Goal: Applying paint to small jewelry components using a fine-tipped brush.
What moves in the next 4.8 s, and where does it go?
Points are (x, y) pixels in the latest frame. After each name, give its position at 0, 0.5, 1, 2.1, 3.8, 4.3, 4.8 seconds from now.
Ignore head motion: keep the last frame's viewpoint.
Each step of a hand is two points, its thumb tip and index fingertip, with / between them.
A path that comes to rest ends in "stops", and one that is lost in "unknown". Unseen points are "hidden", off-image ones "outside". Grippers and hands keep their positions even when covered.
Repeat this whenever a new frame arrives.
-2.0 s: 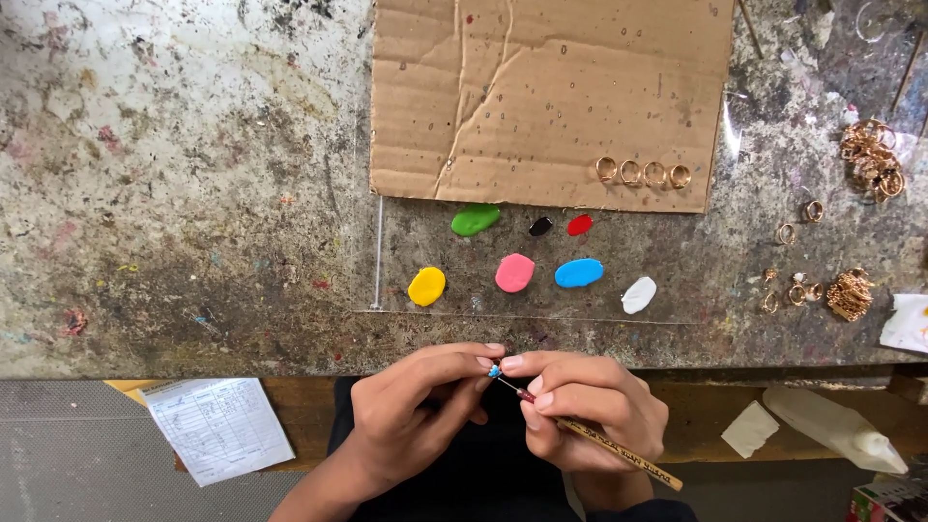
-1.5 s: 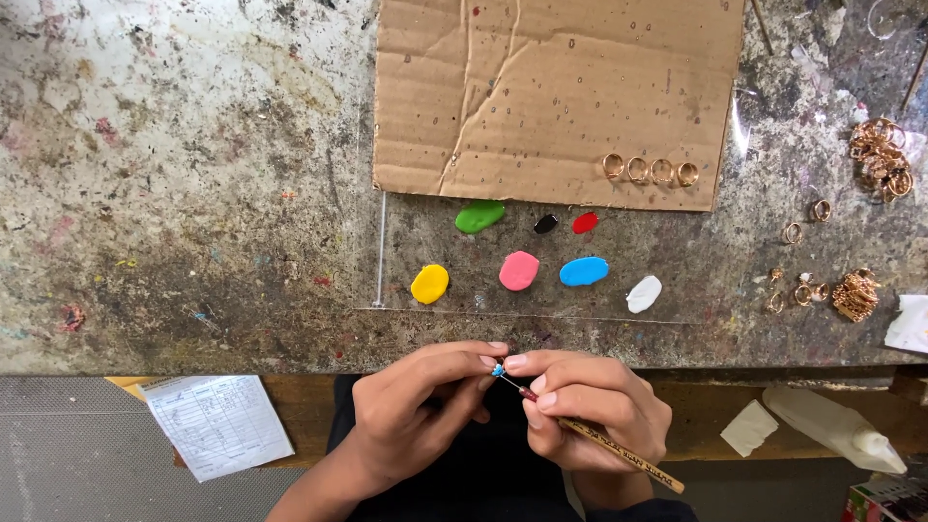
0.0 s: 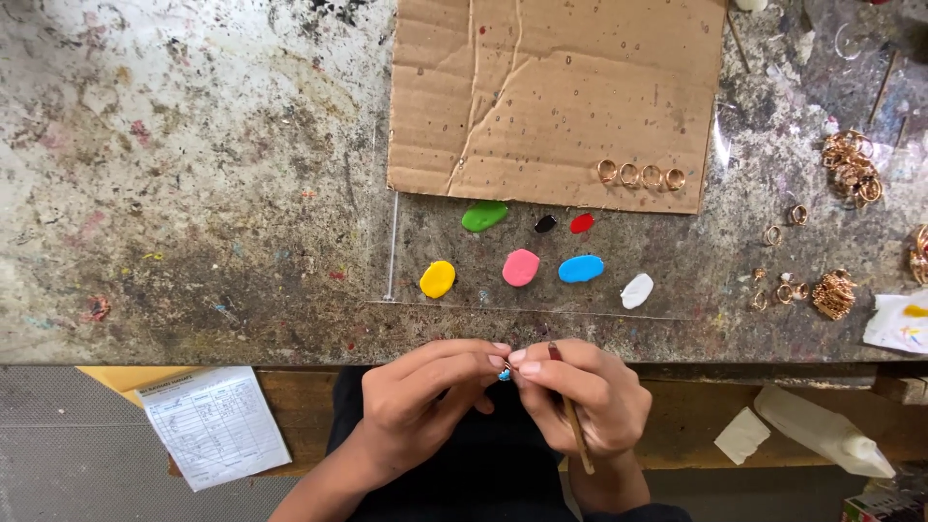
fine-tipped wooden brush: (571, 413) (593, 475) (667, 449) (663, 431) hidden (851, 336) (824, 436)
gold ring with blue ornament: (506, 371) (506, 405) hidden hidden (589, 175) stops
gold ring with white ornament: (800, 291) (800, 291) (800, 291) (800, 291) (800, 291) (800, 301) (722, 356)
left hand: (482, 376)/(496, 365) (482, 404)/(494, 387) (593, 255)/(573, 257) (569, 138)/(578, 162) unknown
right hand: (518, 367)/(530, 367) (528, 416)/(540, 411) (628, 401)/(649, 408) (632, 389)/(654, 392) (897, 389)/(884, 375) (840, 312)/(870, 306) (776, 388)/(826, 383)

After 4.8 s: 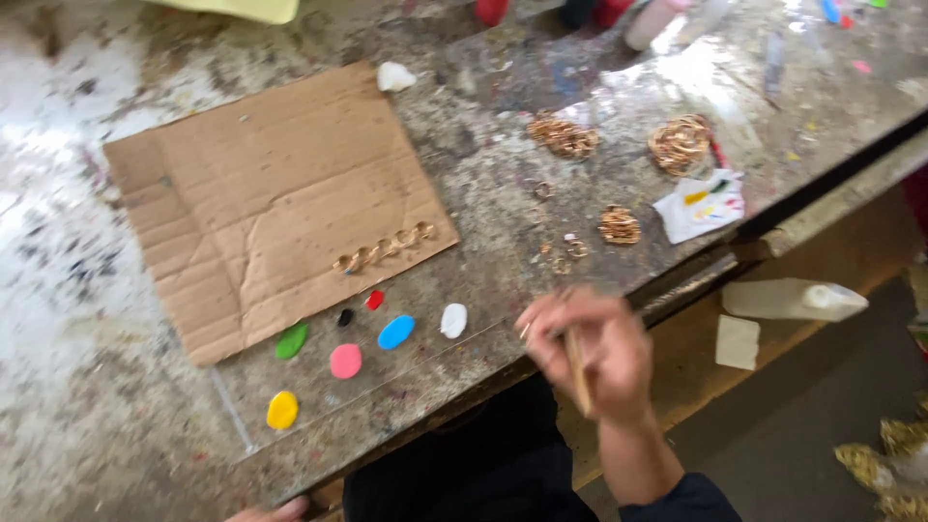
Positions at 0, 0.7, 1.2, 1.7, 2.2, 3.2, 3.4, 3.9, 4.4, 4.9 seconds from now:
fine-tipped wooden brush: (576, 362) (498, 459) (507, 361) (504, 359) (499, 360) (499, 367) (490, 403) (403, 460) (393, 462) (391, 463)
gold ring with white ornament: (525, 331) (384, 472) (375, 469) (366, 455) (363, 453) (363, 451) (362, 444) stops
left hand: (320, 521)/(326, 495) (364, 479)/(367, 472) (355, 481)/(363, 473) (357, 466)/(353, 457) (353, 462)/(350, 454) (349, 459)/(345, 454) (344, 455)/(342, 451) (328, 463)/(331, 452) stops
right hand: (533, 344)/(552, 323) (449, 456)/(429, 426) (475, 342)/(486, 346) (471, 339)/(481, 345) (468, 345)/(478, 346) (474, 362)/(489, 355) (459, 405)/(476, 388) (355, 456)/(365, 453) (345, 458)/(358, 453) (344, 460)/(356, 454)

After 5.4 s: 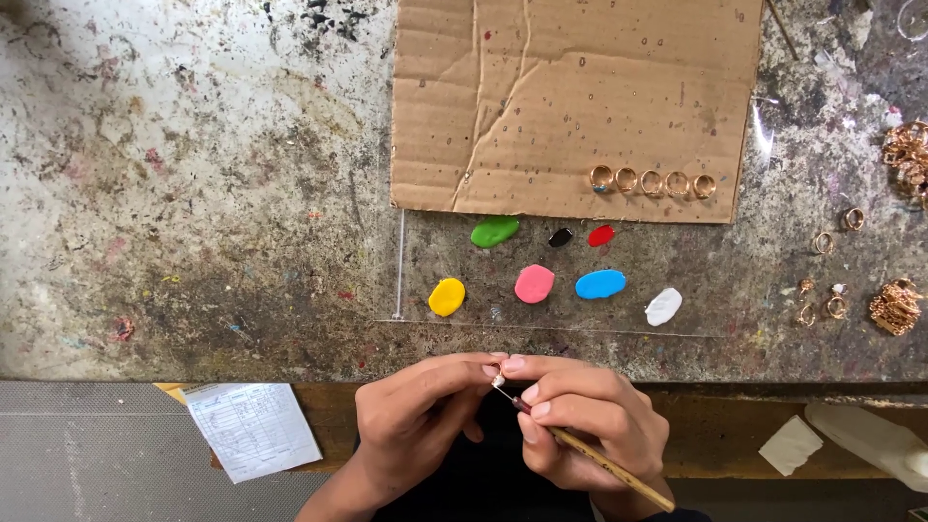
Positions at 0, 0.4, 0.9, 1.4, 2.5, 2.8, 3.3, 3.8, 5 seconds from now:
fine-tipped wooden brush: (589, 451) (588, 450) (586, 449) (587, 452) (733, 403) (731, 394) (727, 392) (724, 391) (636, 455)
right hand: (526, 409)/(542, 411) (525, 410)/(541, 411) (525, 411)/(542, 410) (526, 409)/(543, 410) (688, 343)/(716, 371) (688, 338)/(711, 360) (684, 335)/(708, 355) (682, 335)/(705, 355) (586, 438)/(588, 440)

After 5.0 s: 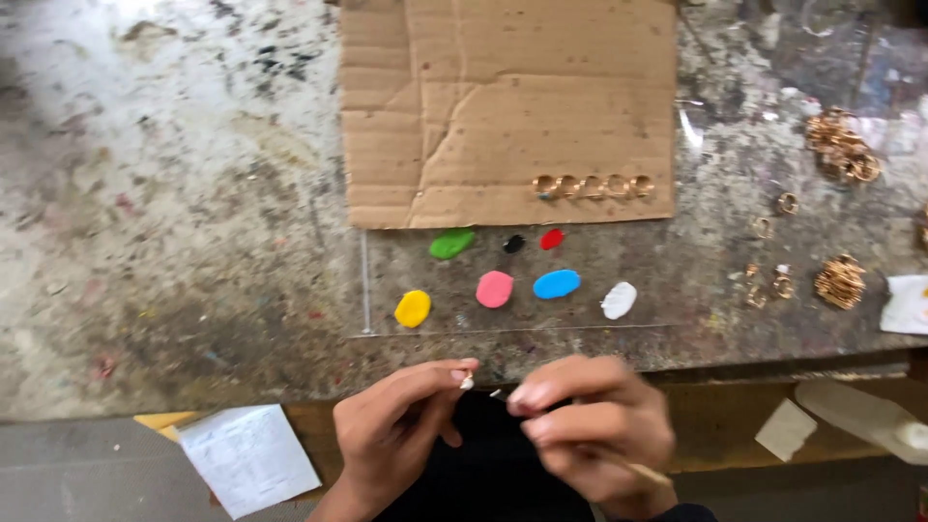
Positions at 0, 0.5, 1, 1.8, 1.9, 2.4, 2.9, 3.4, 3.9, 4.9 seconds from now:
fine-tipped wooden brush: (587, 439) (554, 437) (552, 436) (550, 437) (553, 433) (552, 432) (550, 438) (548, 439) (548, 440) hidden
right hand: (540, 428)/(543, 430) (487, 401)/(502, 406) (487, 400)/(500, 405) (487, 399)/(502, 402) (488, 398)/(503, 400) (488, 398)/(503, 399) (485, 401)/(499, 405) (483, 404)/(497, 406) (483, 406)/(498, 407) (595, 371)/(623, 387)

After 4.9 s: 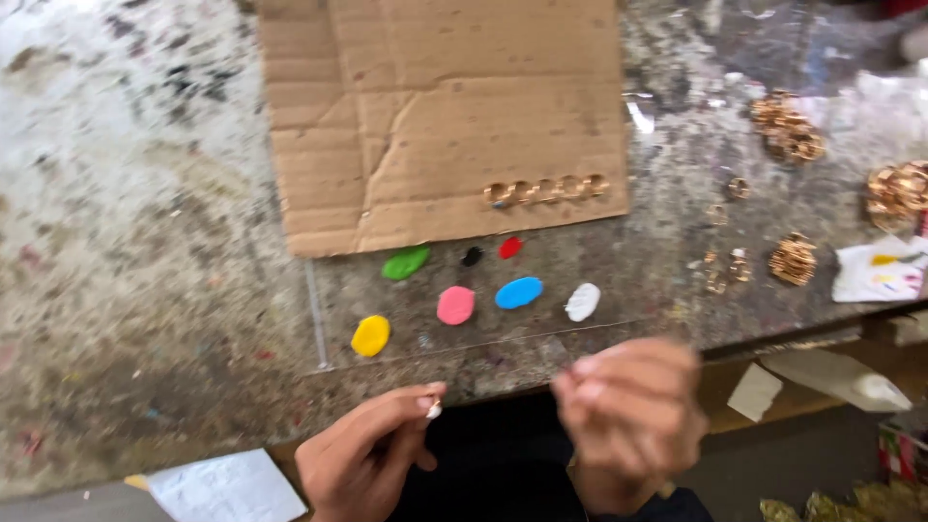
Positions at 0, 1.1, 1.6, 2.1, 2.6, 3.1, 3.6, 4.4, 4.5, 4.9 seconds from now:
fine-tipped wooden brush: hidden (661, 413) (533, 461) (525, 459) (527, 459) (529, 457) (526, 459) stops
right hand: (563, 383)/(592, 397) (615, 375)/(642, 388) (463, 433)/(476, 434) stops

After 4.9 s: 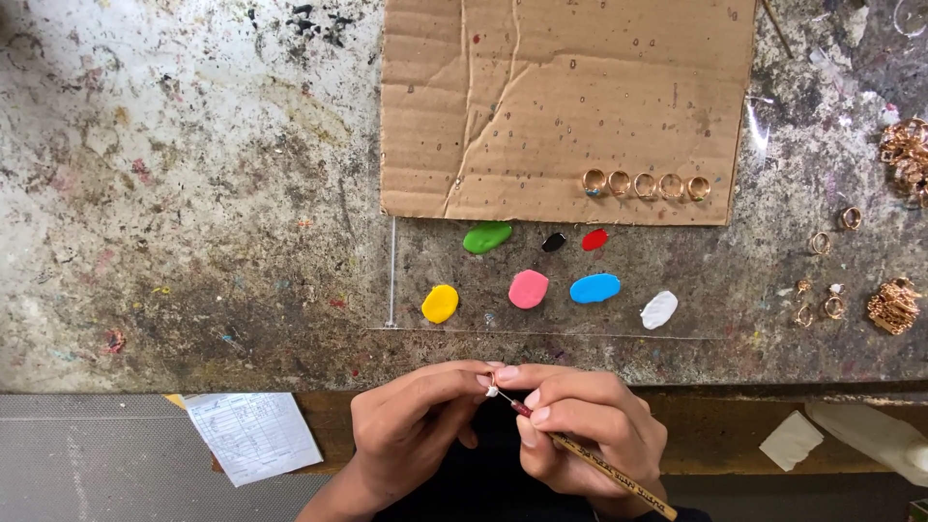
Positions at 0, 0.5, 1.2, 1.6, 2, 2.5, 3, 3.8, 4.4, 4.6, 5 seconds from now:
fine-tipped wooden brush: (589, 457) (615, 467) (729, 406) (729, 406) (747, 434) (599, 460) (589, 452) stops
right hand: (524, 418)/(540, 416) (563, 432)/(584, 432) (686, 348)/(701, 370) (684, 348)/(699, 368) (696, 383)/(722, 397) (524, 413)/(541, 418) (518, 408)/(532, 412) stops

